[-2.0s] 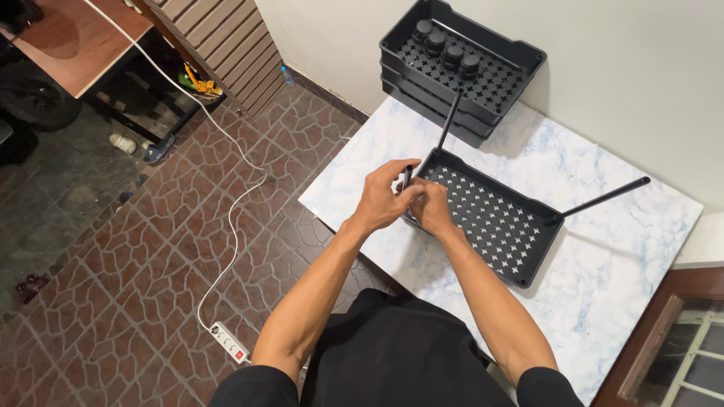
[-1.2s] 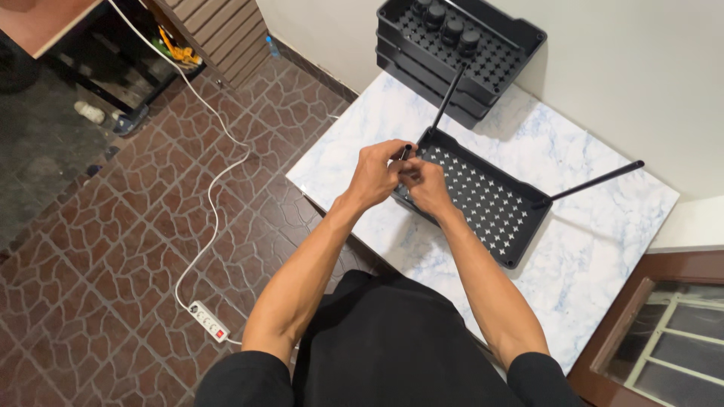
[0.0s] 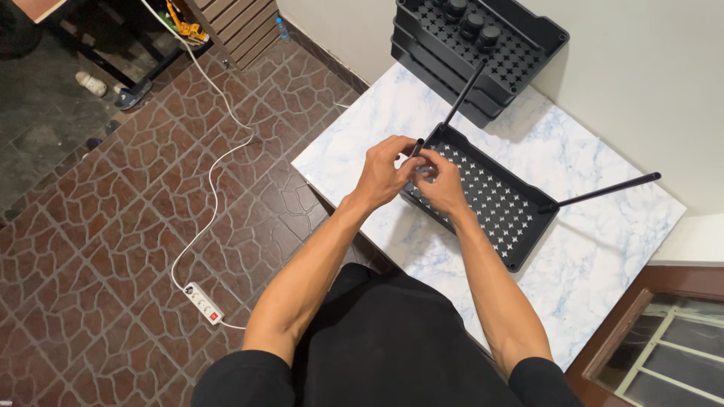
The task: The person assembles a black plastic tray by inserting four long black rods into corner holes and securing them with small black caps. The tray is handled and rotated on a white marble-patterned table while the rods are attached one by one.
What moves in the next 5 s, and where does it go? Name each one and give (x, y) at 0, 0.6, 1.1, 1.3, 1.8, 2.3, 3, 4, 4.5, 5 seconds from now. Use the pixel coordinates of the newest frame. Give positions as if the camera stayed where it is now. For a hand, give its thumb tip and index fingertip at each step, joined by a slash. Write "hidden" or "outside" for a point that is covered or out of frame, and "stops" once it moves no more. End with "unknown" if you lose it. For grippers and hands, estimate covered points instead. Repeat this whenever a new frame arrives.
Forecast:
left hand: (420, 160)/(418, 147) (417, 164)/(420, 151) (416, 169)/(416, 158) (412, 168)/(417, 157) (415, 169)/(419, 154) (414, 172)/(417, 158) (418, 178)/(415, 159) (413, 170)/(415, 159) (409, 174)/(415, 160) (415, 175)/(417, 161)
right hand: (411, 175)/(410, 153) (413, 177)/(415, 162) (419, 151)/(415, 136) (415, 153)/(417, 137) (418, 155)/(415, 139) (418, 160)/(413, 145) (412, 159)/(418, 149) (415, 156)/(417, 146) (410, 156)/(412, 143) (416, 157)/(416, 145)

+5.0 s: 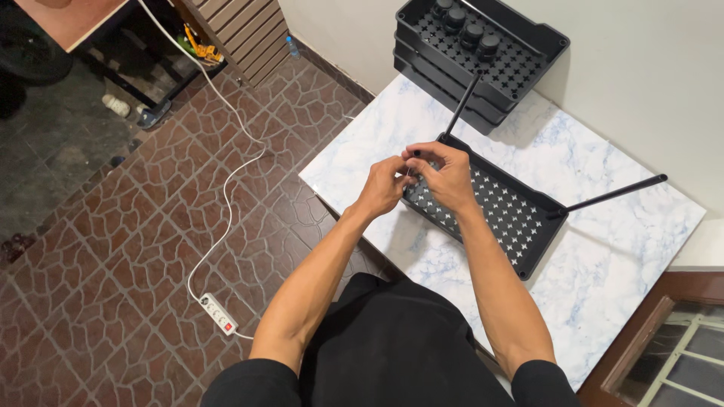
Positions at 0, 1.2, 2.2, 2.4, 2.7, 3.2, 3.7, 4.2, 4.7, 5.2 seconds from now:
left hand: (412, 179)/(412, 166) (407, 178)/(413, 158) (424, 162)/(417, 148) (415, 159)/(420, 145) (423, 164)/(419, 144) (423, 166)/(424, 146) (417, 163)/(425, 144) (409, 165)/(417, 152) (414, 166)/(413, 154) (415, 166)/(417, 150)
right hand: (410, 161)/(410, 149) (425, 156)/(428, 142) (409, 175)/(408, 168) (409, 179)/(408, 167) (410, 174)/(410, 166) (411, 176)/(407, 167) (408, 179)/(407, 166) (408, 181)/(408, 171) stops

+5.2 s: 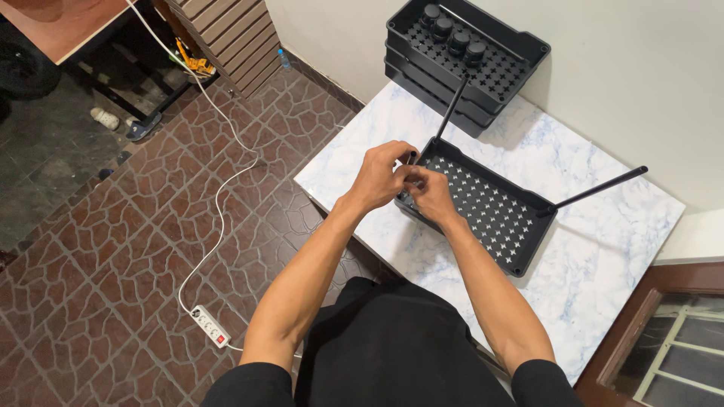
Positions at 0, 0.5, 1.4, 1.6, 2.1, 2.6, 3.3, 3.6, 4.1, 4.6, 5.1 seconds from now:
left hand: (413, 167)/(415, 152) (413, 164)/(420, 150) (414, 165)/(417, 149) (415, 168)/(420, 156) (418, 168)/(423, 152) (417, 169)/(421, 151) (415, 168)/(417, 156) (413, 170)/(418, 153) (413, 168)/(415, 155) (412, 183)/(412, 167) (410, 188)/(412, 168)
right hand: (406, 183)/(403, 175) (404, 182)/(402, 171) (404, 183)/(402, 172) (404, 184)/(404, 171) (402, 186)/(405, 173) (401, 186)/(405, 174) (401, 186)/(407, 177) (404, 187)/(404, 177) (404, 186)/(403, 174) (435, 160)/(427, 143) (407, 165)/(410, 151)

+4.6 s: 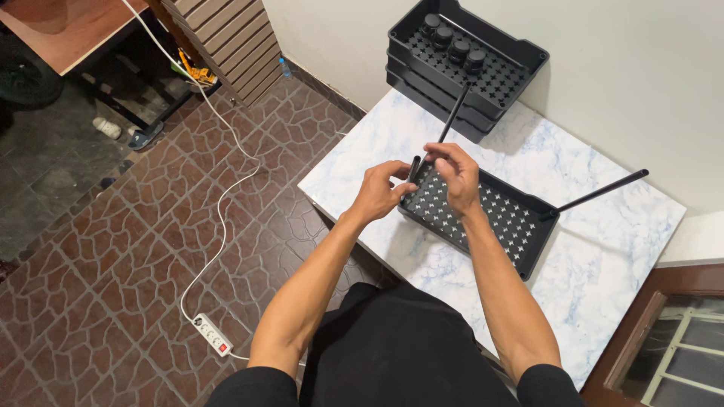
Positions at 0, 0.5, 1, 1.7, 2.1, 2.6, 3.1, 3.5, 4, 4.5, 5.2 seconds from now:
black perforated plastic tray: (481, 211) (481, 211) (481, 211) (481, 211) (472, 213) (453, 210) (436, 202) (435, 202) (428, 194) stops
long black rod: (412, 174) (412, 176) (413, 178) (409, 183) (404, 187) (389, 174) (374, 170) (360, 154) stops
left hand: (414, 187)/(414, 171) (412, 191)/(413, 172) (412, 194)/(412, 174) (405, 198)/(407, 179) (403, 211)/(403, 193) (388, 197)/(393, 185) (365, 190)/(372, 180) (347, 183)/(364, 166) (313, 154)/(318, 150) (276, 113)/(280, 109) outside
right hand: (436, 163)/(428, 147) (409, 169)/(412, 155) (413, 169)/(414, 156) (455, 184)/(458, 185) (525, 239)/(532, 238) (492, 273)/(504, 264) (466, 267)/(485, 263) (450, 251)/(463, 249) (339, 210)/(339, 210) (319, 131)/(319, 131) (391, 35)/(392, 36)

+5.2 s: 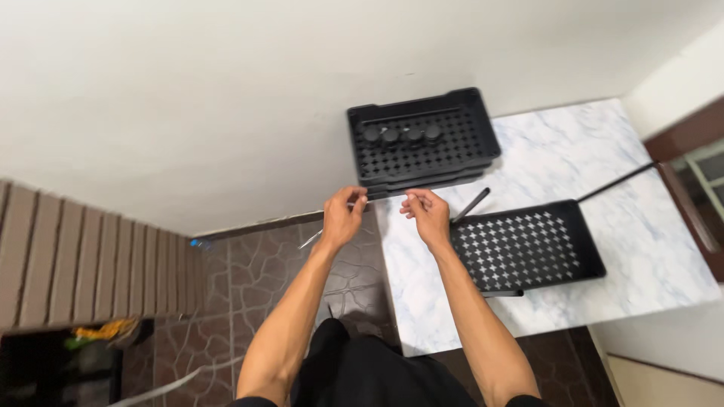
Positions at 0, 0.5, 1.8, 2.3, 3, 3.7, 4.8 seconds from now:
long black rod: (409, 116) (409, 116) (426, 121) (454, 152) (454, 183) (453, 169) (415, 234)
left hand: (363, 197)/(363, 190) (380, 141)/(384, 138) (380, 125)/(388, 115) (399, 147)/(404, 148) (401, 136)/(403, 141) (407, 100)/(418, 104) (364, 267)/(370, 257)
right hand: (411, 198)/(407, 196) (411, 171)/(408, 168) (410, 161)/(413, 162) (436, 135)/(454, 132) (487, 182)/(489, 174) (486, 206)/(483, 196) (508, 256)/(496, 248)

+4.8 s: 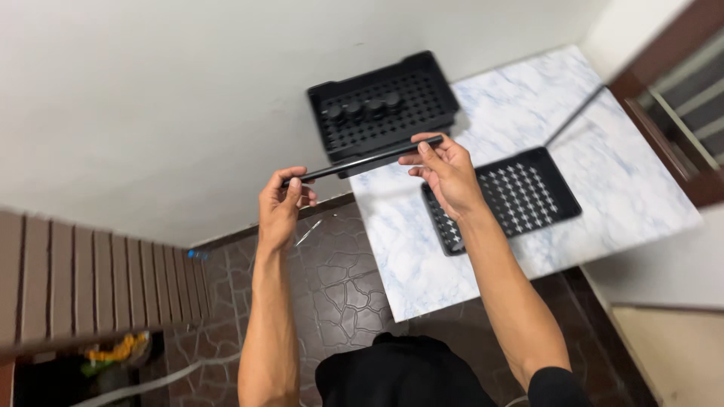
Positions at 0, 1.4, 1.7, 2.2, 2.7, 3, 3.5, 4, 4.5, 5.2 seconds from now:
long black rod: (362, 161) (425, 350) (521, 312) (590, 238) (642, 241) (657, 224) (651, 186) (606, 182) (638, 168) (624, 172)
left hand: (297, 176)/(306, 169) (469, 389)/(461, 385) (536, 350)/(526, 346) (578, 299)/(564, 292) (632, 246)/(620, 243) (644, 221)/(637, 217) (636, 181)/(636, 175) (661, 170)/(659, 159) (677, 164)/(673, 152) (655, 176)/(651, 163)
right hand: (424, 142)/(416, 139) (439, 362)/(424, 362) (543, 310)/(520, 307) (615, 210)/(599, 191) (621, 173)/(608, 170) (602, 203)/(591, 194) (589, 206)/(574, 191) (586, 200)/(579, 196) (614, 188)/(615, 184) (610, 189)/(601, 186)

